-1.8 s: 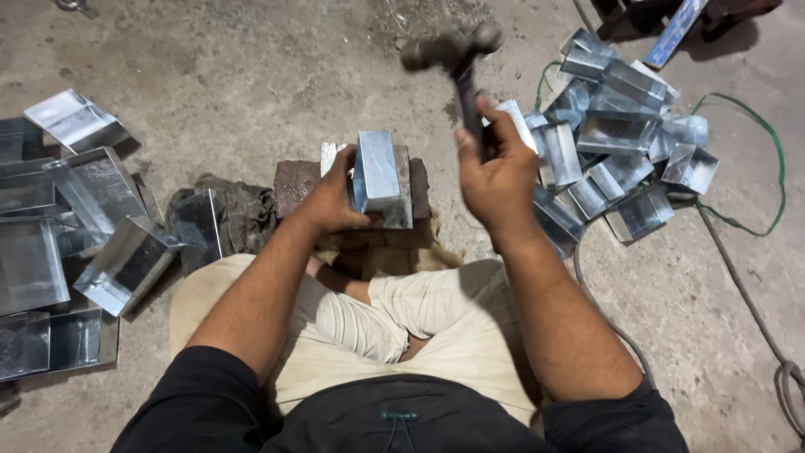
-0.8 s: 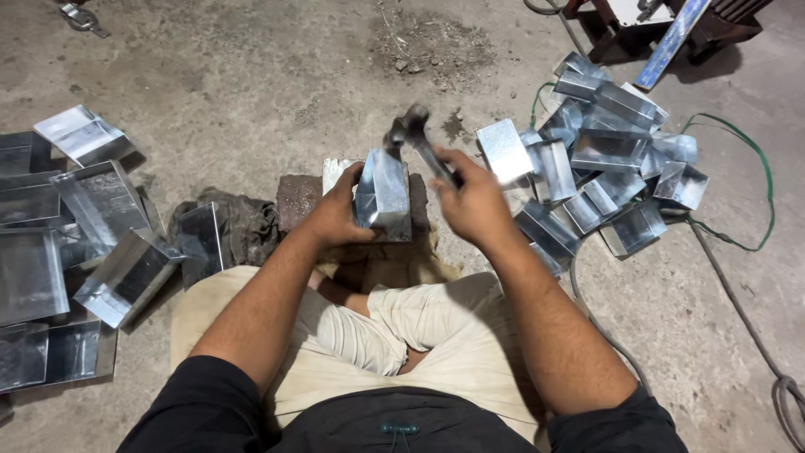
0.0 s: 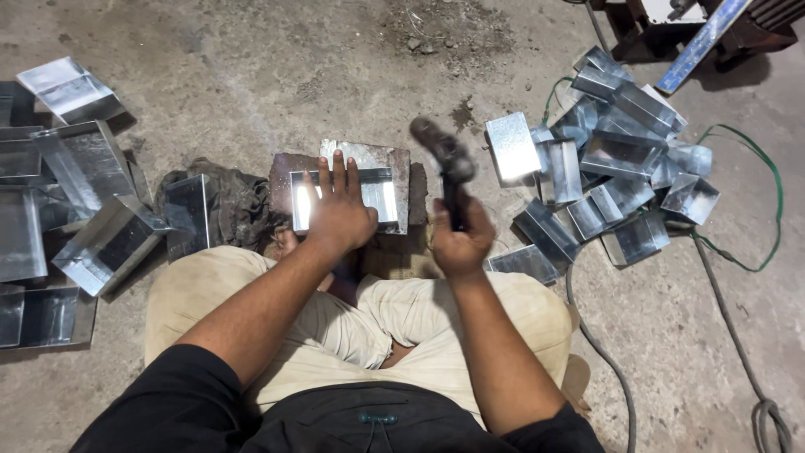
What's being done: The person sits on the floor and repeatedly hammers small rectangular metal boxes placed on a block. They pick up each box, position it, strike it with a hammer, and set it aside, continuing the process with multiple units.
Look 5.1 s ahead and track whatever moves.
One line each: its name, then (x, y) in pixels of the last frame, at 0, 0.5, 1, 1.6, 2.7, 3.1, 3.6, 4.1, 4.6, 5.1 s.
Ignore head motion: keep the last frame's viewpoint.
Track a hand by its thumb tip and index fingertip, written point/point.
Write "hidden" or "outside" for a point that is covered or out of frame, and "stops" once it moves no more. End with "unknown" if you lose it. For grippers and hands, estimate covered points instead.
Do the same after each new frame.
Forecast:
ball-peen hammer: (452, 182) (461, 187) (433, 198) (451, 199) (419, 217) (461, 191) (465, 201) (539, 84) (399, 113) (376, 155)
small rectangular metal box: (343, 200) (345, 198) (345, 197) (294, 186) (342, 187) (342, 195) (352, 217) (381, 181) stops
left hand: (370, 207)/(347, 161) (369, 206)/(349, 160) (369, 200)/(348, 158) (355, 204)/(306, 151) (350, 227)/(347, 154) (351, 236)/(350, 161) (358, 188)/(362, 181) (352, 186)/(348, 150) (358, 189)/(349, 152) (359, 185)/(348, 152)
right hand: (434, 202)/(443, 192) (454, 203)/(465, 187) (430, 216)/(440, 196) (443, 210)/(452, 197) (420, 237)/(424, 210) (454, 211)/(468, 191) (460, 222)/(476, 195) (513, 140)/(536, 115) (395, 155)/(404, 124) (384, 184)/(387, 153)

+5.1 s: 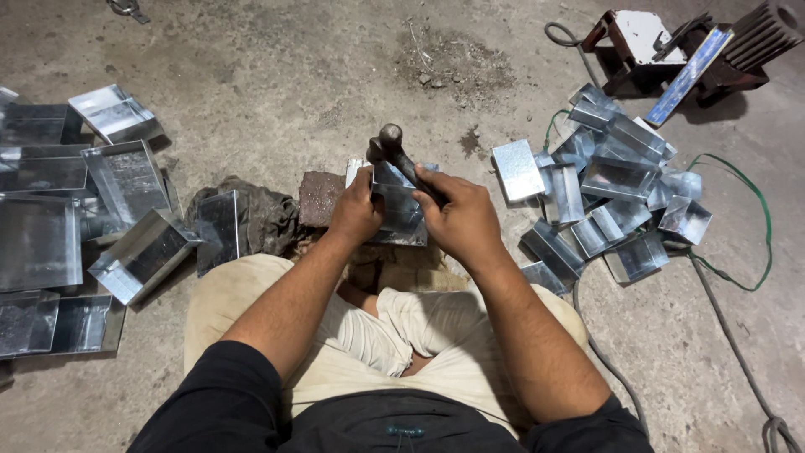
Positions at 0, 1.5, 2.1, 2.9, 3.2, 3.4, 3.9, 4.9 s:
ball-peen hammer: (409, 170) (450, 204) (452, 207) (446, 186) (435, 223) (445, 213) (454, 228) (435, 238)
small rectangular metal box: (400, 201) (346, 197) (341, 202) (351, 204) (347, 197) (345, 199) (355, 198) (330, 183)
left hand: (380, 201)/(372, 171) (369, 190)/(379, 182) (357, 181)/(364, 172) (380, 203)/(362, 171) (378, 196)/(360, 166) (378, 196)/(359, 166) (432, 225)/(403, 184) (374, 209)/(349, 168)
right hand: (415, 195)/(418, 168) (452, 220)/(458, 202) (448, 225)/(457, 205) (443, 203)/(451, 185) (436, 239)/(442, 220) (444, 231)/(451, 214) (452, 236)/(464, 216) (430, 244)/(438, 217)

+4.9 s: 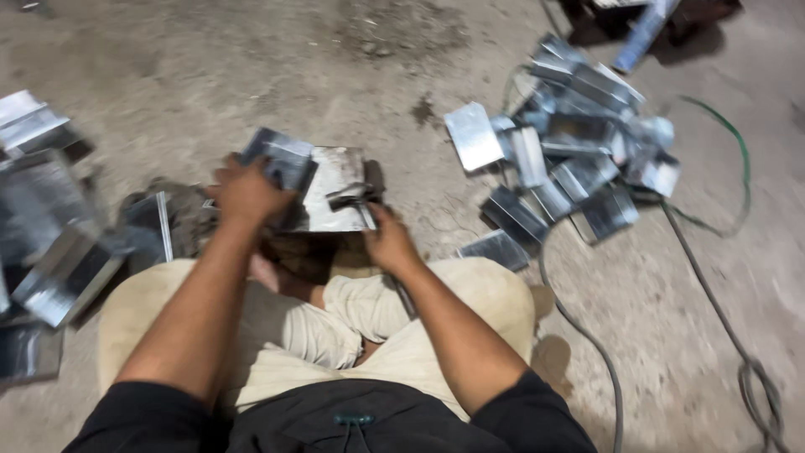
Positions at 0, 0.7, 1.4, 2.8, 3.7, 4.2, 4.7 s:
ball-peen hammer: (369, 220) (358, 228) (372, 226) (377, 183) (342, 183) (348, 187) (383, 164)
small rectangular metal box: (274, 172) (561, 162) stops
small rectangular metal box: (65, 273) (66, 275) (66, 278) (263, 190) (269, 198) (270, 196) (259, 214)
left hand: (295, 196)/(264, 155) (490, 202)/(519, 154) (131, 250)/(97, 250) (275, 233)/(271, 157) (276, 239)/(287, 167) (277, 236)/(285, 165) (270, 211)/(251, 161)
right hand: (365, 226)/(369, 198) (359, 239)/(366, 211) (365, 241)/(383, 204) (379, 211)/(384, 174) (359, 208)/(349, 178) (357, 215)/(357, 188) (382, 194)/(393, 170)

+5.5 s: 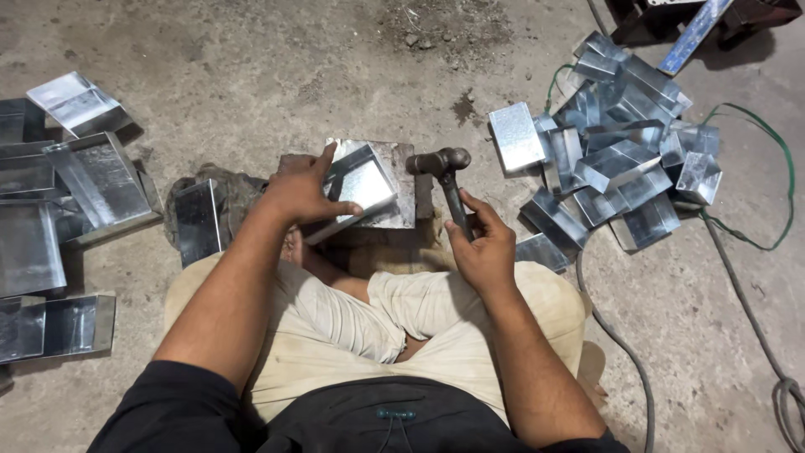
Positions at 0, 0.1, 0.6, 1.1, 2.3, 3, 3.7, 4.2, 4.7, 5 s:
ball-peen hammer: (452, 195) (459, 193) (479, 161) (376, 146) (435, 179) (446, 195) (430, 178) (424, 169) (416, 174) (434, 174)
small rectangular metal box: (343, 193) (348, 195) (370, 172) (383, 176) (335, 177) (339, 193) (336, 184) stops
left hand: (355, 217)/(328, 142) (358, 194)/(328, 145) (352, 181)/(348, 144) (360, 185)/(353, 153) (348, 170)/(356, 166) (345, 169)/(355, 149) (364, 182)/(358, 150) stops
right hand: (450, 224)/(460, 192) (454, 221)/(468, 189) (482, 191)/(496, 149) (396, 170)/(386, 135) (438, 201)/(441, 168) (441, 216)/(450, 192) (431, 198)/(433, 176) (426, 192)/(428, 167) (421, 198)/(424, 174) (435, 198)/(443, 173)

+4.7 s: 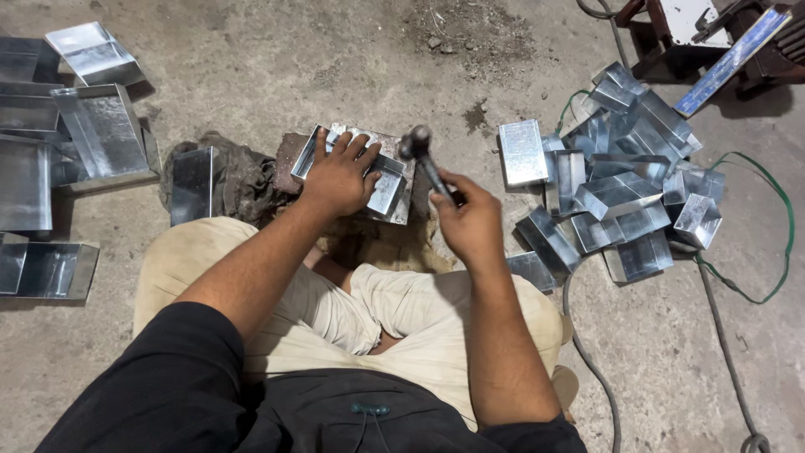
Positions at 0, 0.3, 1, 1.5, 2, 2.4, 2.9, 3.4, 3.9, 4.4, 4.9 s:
ball-peen hammer: (433, 174) (450, 177) (458, 187) (451, 183) (436, 180) (514, 147) (557, 133) (413, 127) (575, 125) (499, 168) (430, 189)
small rectangular metal box: (348, 171) (349, 169) (320, 200) (324, 193) (334, 179) (344, 164) (383, 155) (388, 168) (343, 164) (343, 165) (335, 158)
left hand: (375, 173)/(375, 142) (374, 171)/(373, 139) (361, 207)/(340, 144) (346, 177)/(345, 130) (338, 160)/(353, 146) (353, 159)/(364, 150) (349, 152)/(357, 124) (356, 168)/(362, 140) (349, 158)/(362, 152) (350, 160)/(361, 156) (343, 153)/(353, 148)
right hand: (434, 199)/(440, 175) (448, 200)/(459, 176) (453, 206)/(465, 188) (447, 201)/(459, 181) (432, 203)/(448, 170) (493, 176)/(503, 172) (537, 171)/(560, 143) (413, 155)/(418, 119) (536, 173)/(553, 160) (488, 192)/(497, 179) (433, 213)/(442, 189)

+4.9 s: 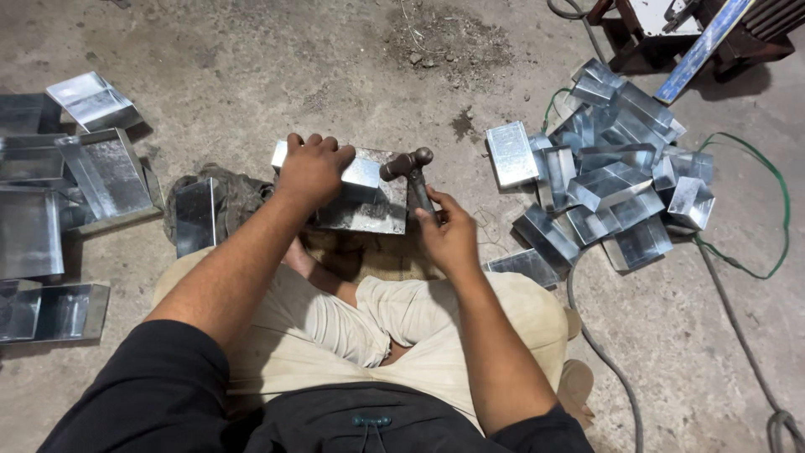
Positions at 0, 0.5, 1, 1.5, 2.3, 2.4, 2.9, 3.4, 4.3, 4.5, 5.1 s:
ball-peen hammer: (420, 193) (452, 195) (426, 211) (593, 160) (423, 211) (437, 205) (418, 214) (426, 210) (441, 213) (436, 211) (425, 193)
small rectangular metal box: (327, 174) (335, 189) (338, 190) (323, 204) (324, 211) (333, 199) (337, 186) (337, 187) (341, 186) (332, 191) (335, 197)
left hand: (334, 167)/(343, 162) (349, 183)/(343, 159) (337, 227)/(348, 159) (329, 201)/(318, 170) (331, 214)/(318, 166) (338, 224)/(325, 159) (336, 225)/(341, 156) (349, 224)/(337, 157) (352, 226)/(343, 154) (359, 225)/(343, 156) (355, 235)/(356, 164)
right hand: (426, 214)/(431, 191) (447, 211)/(458, 188) (420, 228)/(426, 203) (560, 195)/(587, 173) (423, 232)/(431, 208) (432, 224)/(443, 198) (420, 235)/(425, 214) (428, 232)/(433, 211) (439, 228)/(446, 214) (433, 227)/(441, 210) (424, 217)/(432, 196)

